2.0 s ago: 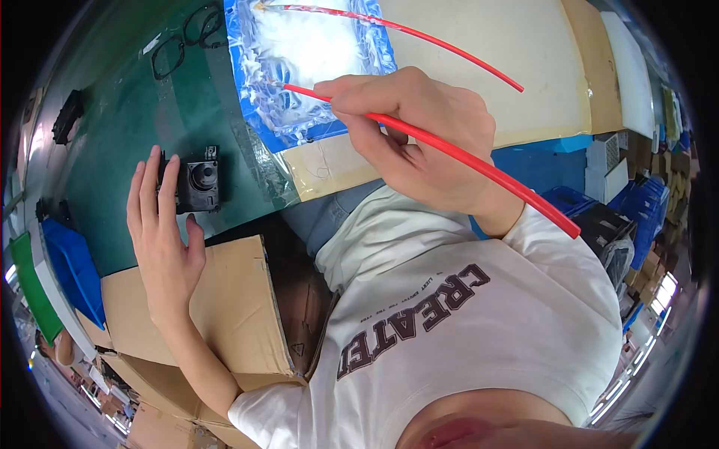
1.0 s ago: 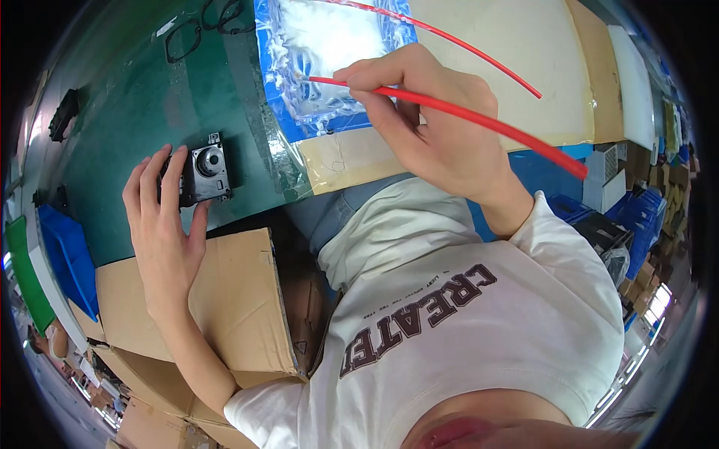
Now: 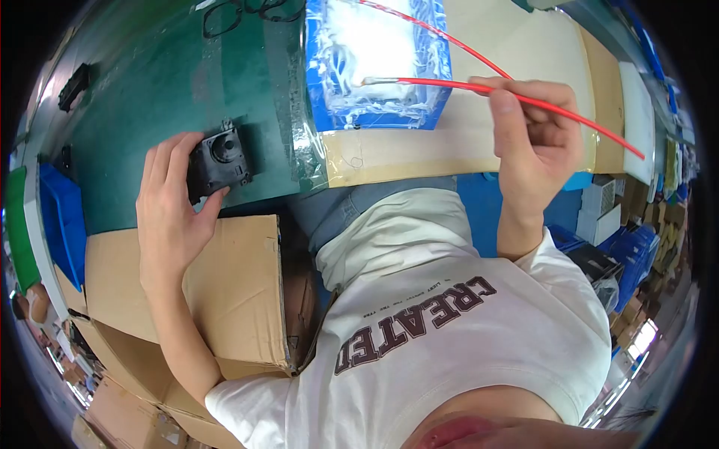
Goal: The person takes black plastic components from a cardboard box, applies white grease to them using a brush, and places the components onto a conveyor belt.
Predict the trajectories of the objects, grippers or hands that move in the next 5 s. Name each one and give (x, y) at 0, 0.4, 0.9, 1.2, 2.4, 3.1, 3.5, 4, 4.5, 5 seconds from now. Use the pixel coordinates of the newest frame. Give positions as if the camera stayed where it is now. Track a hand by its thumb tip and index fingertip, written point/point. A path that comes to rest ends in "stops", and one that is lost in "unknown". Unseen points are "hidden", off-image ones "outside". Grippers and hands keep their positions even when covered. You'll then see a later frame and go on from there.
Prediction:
red-handled grease brush: (506, 93) (511, 95) (492, 82) (424, 117) (374, 179) (391, 247) (413, 203) (421, 158) (435, 131) (512, 133)
black plastic component: (216, 164) (215, 164) (218, 167) (232, 172) (237, 176) (249, 180) (256, 180) (251, 179) (246, 179) (189, 139)
left hand: (209, 191)/(200, 135) (211, 189)/(193, 136) (210, 193)/(200, 138) (213, 200)/(210, 147) (216, 207)/(214, 151) (224, 209)/(229, 157) (225, 210)/(237, 160) unknown
right hand: (495, 94)/(511, 87) (538, 115)/(548, 116) (534, 117)/(545, 103) (483, 142)/(497, 118) (359, 186)/(368, 175) (350, 222)/(354, 217) (346, 201)/(337, 191) (364, 176)/(373, 154) (508, 151)/(521, 116) (478, 117)/(503, 113)

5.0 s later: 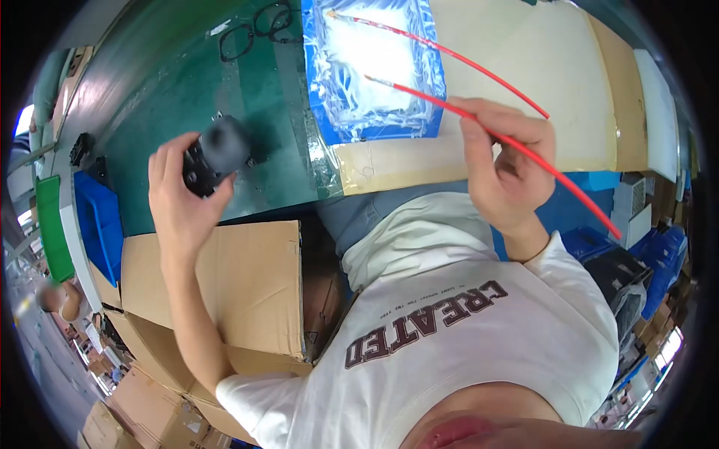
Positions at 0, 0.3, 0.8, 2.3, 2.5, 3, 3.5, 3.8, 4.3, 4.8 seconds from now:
red-handled grease brush: (500, 137) (502, 145) (523, 141) (451, 122) (456, 131) (463, 117) (470, 108) (469, 111) (472, 118) (475, 116)
black plastic component: (213, 157) (171, 46) hidden (128, 80) stops
black plastic component: hidden hidden hidden (217, 196) (247, 165) (256, 169) stops
left hand: (217, 172)/(197, 131) (158, 59)/(147, 41) (129, 316)/(119, 311) (222, 224)/(176, 175) (247, 191)/(225, 141) (255, 197)/(236, 143) unknown
right hand: (466, 124)/(488, 118) (474, 139)/(489, 129) (487, 122)/(511, 120) (444, 128)/(463, 121) (436, 123)/(446, 119) (412, 113)/(414, 102) (418, 111)/(427, 102) (417, 113)/(423, 105) (435, 119)/(448, 110) (464, 118)/(477, 111)

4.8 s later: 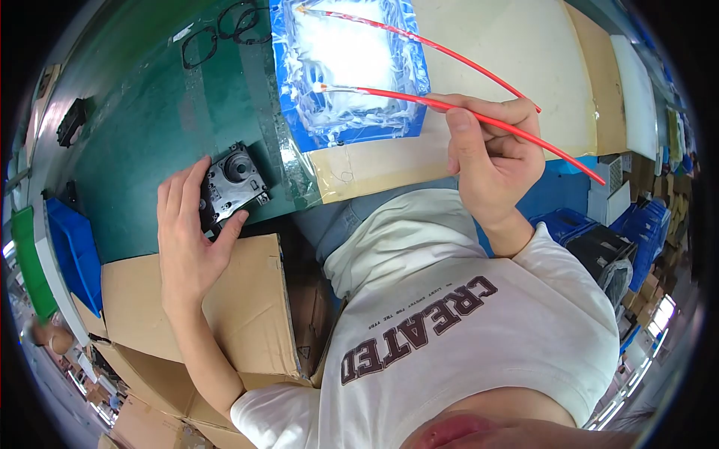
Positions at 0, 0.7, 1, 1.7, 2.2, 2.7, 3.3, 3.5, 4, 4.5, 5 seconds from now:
red-handled grease brush: (466, 113) (452, 110) (459, 102) (443, 104) (358, 186) (350, 196) (350, 263) (356, 261) (384, 191) (393, 184) (502, 114)
black plastic component: (231, 187) (232, 188) (232, 190) (209, 206) (215, 206) (222, 206) (228, 201) (232, 202) (240, 204) (234, 202) (179, 168)
left hand: (232, 214)/(208, 158) (232, 217)/(211, 164) (232, 219)/(210, 166) (208, 231)/(180, 190) (207, 238)/(182, 200) (209, 241)/(190, 202) (208, 239)/(195, 201) (211, 238)/(201, 200) (215, 235)/(212, 200) (220, 234)/(205, 195) (191, 190)/(156, 153)
right hand: (455, 116)/(467, 108) (433, 114)/(448, 106) (468, 109)/(480, 103) (504, 146)/(520, 123) (384, 196)/(407, 169) (349, 205)/(358, 185) (330, 252)/(332, 247) (324, 249)/(324, 243) (337, 206)/(328, 191) (399, 188)/(415, 162) (500, 124)/(535, 120)

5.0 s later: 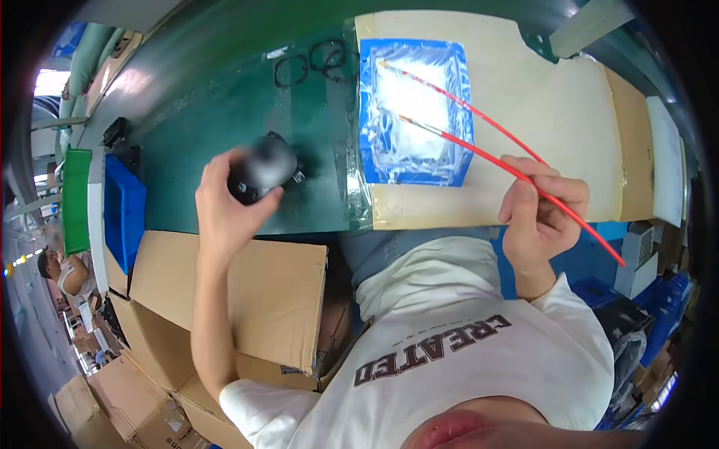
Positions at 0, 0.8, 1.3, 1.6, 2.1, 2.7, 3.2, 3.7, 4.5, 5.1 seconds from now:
red-handled grease brush: (519, 175) (533, 185) (505, 170) (508, 171) (514, 174) (520, 196) (508, 189) (498, 185) (478, 159) (481, 139)
black plastic component: (263, 168) (196, 67) stops
black plastic component: hidden hidden (292, 369) (300, 366) (201, 381) (260, 192) (254, 188) (276, 180) (294, 186) (295, 188)
left hand: (268, 189)/(246, 150) (188, 187)/(167, 158) (288, 381)/(276, 362) (294, 370)/(294, 361) (212, 390)/(192, 382) (247, 214)/(257, 192) (221, 210)/(205, 181) (281, 204)/(249, 158) (299, 214)/(275, 161) (299, 212)/(276, 161)
right hand: (517, 183)/(542, 181) (515, 179)/(530, 178) (504, 179)/(523, 178) (503, 177)/(522, 179) (509, 178)/(522, 175) (519, 203)/(537, 204) (498, 188)/(515, 187) (473, 176)/(490, 173) (442, 151)/(446, 148) (442, 136)/(442, 129)

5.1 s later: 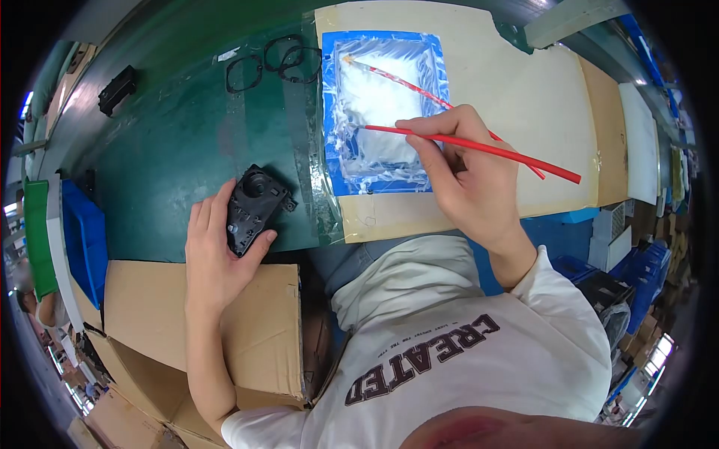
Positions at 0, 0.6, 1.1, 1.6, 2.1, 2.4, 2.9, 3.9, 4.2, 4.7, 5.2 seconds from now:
red-handled grease brush: (466, 144) (486, 148) (504, 169) (497, 168) (397, 230) (393, 233) (385, 264) (415, 233) (446, 200) (502, 207) (510, 179)
black plastic component: (256, 209) (256, 216) (255, 226) (258, 234) (270, 234) (271, 235) (274, 235) (280, 235) (260, 228) (178, 48) (130, 89)
left hand: (264, 234)/(233, 180) (256, 241)/(235, 193) (249, 248)/(234, 202) (247, 253)/(236, 215) (257, 262)/(250, 219) (256, 264)/(250, 221) (257, 266)/(254, 223) (255, 266)/(263, 228) (252, 252)/(235, 207) (180, 66)/(159, 46) (130, 357)/(121, 353)
right hand: (422, 142)/(421, 134) (452, 152)/(458, 146) (516, 177)/(533, 173) (530, 193)/(542, 186) (424, 239)/(450, 219) (404, 241)/(424, 223) (379, 263)/(380, 263) (385, 236)/(397, 227) (503, 215)/(521, 199) (506, 212)/(527, 209) (512, 184)/(526, 175)

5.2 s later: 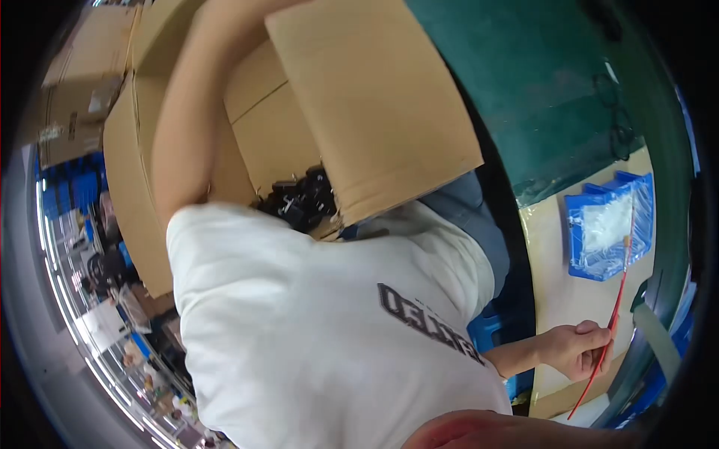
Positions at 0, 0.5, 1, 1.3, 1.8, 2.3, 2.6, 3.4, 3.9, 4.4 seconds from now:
red-handled grease brush: (611, 328) (625, 312) (622, 317) (618, 313) (618, 316) (607, 316) (606, 297) (617, 300) (623, 309) (621, 316)
black plastic component: hidden (284, 199) (281, 192) (274, 163) (215, 104) (553, 98) (545, 107) (555, 117) (551, 124) (577, 139)
left hand: outside (295, 189)/(287, 176) (285, 188)/(287, 182) (274, 155)/(273, 150) (195, 97)/(199, 74) (574, 103)/(575, 80) (567, 116)/(573, 95) (532, 119)/(578, 105) (529, 122)/(572, 113) (549, 128)/(602, 130)
right hand: (615, 330)/(612, 337) (623, 311)/(623, 320) (623, 313)/(621, 323) (619, 309)/(618, 319) (616, 324)/(618, 331) (608, 292)/(615, 298) (611, 269)/(616, 272) (614, 265)/(620, 263) (616, 284)/(622, 285) (622, 320)/(624, 324)

